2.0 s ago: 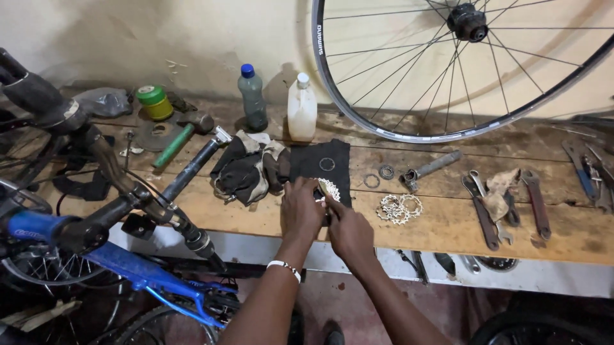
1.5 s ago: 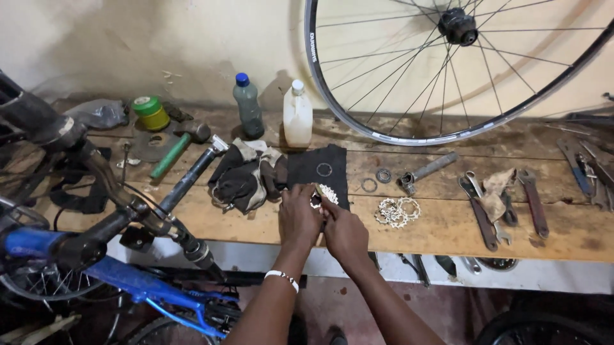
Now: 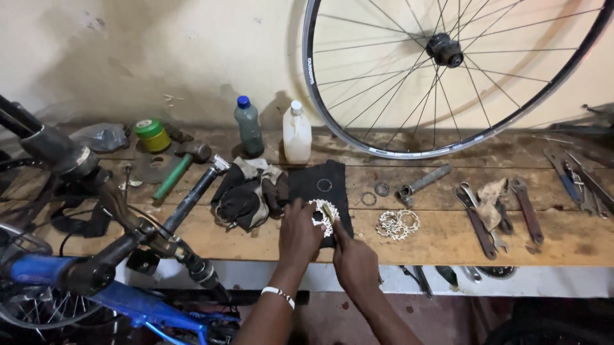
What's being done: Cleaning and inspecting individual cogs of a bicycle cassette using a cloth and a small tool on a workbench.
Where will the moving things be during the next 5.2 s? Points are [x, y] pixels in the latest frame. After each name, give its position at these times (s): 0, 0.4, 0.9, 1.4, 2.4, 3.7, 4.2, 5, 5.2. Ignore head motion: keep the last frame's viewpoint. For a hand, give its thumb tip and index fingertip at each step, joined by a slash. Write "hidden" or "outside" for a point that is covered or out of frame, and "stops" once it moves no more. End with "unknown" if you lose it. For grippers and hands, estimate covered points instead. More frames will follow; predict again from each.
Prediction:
small yellow-handled brush: [330, 216] [328, 217] [330, 225] [326, 216] [316, 227] [322, 225] [321, 229] [321, 231] [314, 224]
right hand: [338, 240]/[333, 218] [336, 243]/[330, 218] [343, 260]/[336, 232] [335, 243]/[329, 218] [324, 235]/[324, 232] [330, 234]/[338, 241] [335, 249]/[330, 235] [336, 246]/[327, 237] [330, 244]/[322, 232]

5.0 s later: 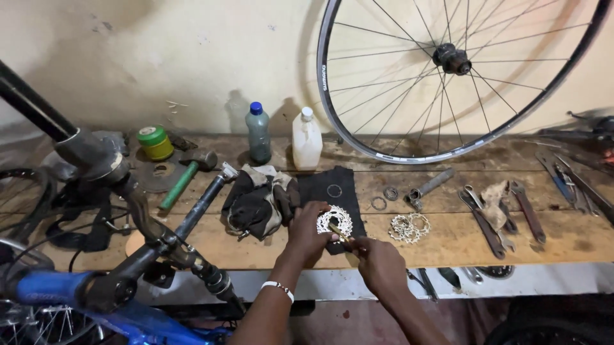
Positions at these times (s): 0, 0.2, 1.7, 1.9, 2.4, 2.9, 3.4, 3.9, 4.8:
silver cassette cog stack: [334, 223] [334, 223] [342, 224] [345, 226] [352, 226] [354, 223] [355, 218] [357, 218] [362, 220]
small yellow-handled brush: [341, 235] [334, 228] [337, 222] [340, 235] [352, 229] [353, 226] [350, 218] [351, 223] [355, 229]
right hand: [357, 249]/[346, 241] [352, 248]/[342, 235] [348, 235]/[340, 230] [356, 251]/[349, 245] [364, 246]/[359, 237] [363, 243]/[356, 237] [359, 235]/[351, 233] [365, 251]/[354, 235] [365, 248]/[358, 238]

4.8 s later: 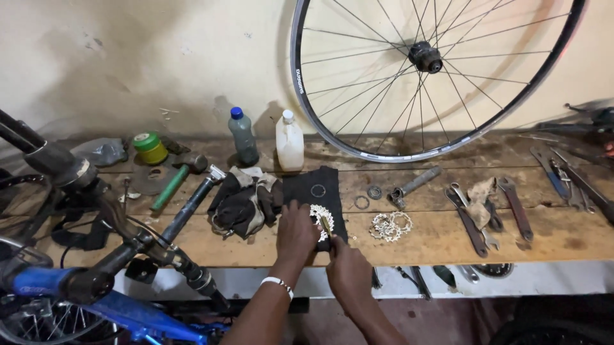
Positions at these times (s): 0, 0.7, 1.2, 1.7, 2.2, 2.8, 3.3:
small yellow-handled brush: [328, 229] [324, 216] [348, 231] [414, 221] [427, 213] [429, 200] [349, 214]
single silver cog: hidden hidden [385, 228] [385, 228] [393, 229] [331, 220] [331, 237]
left hand: [316, 227]/[309, 215] [319, 228]/[307, 215] [320, 228]/[307, 209] [348, 231]/[335, 215] [392, 248]/[387, 225] [347, 224]/[340, 211] [320, 232]/[309, 210]
right hand: [336, 248]/[331, 239] [334, 236]/[327, 229] [356, 248]/[356, 252] [399, 235]/[411, 222] [410, 230]/[421, 224] [407, 215]/[410, 215] [341, 230]/[342, 236]

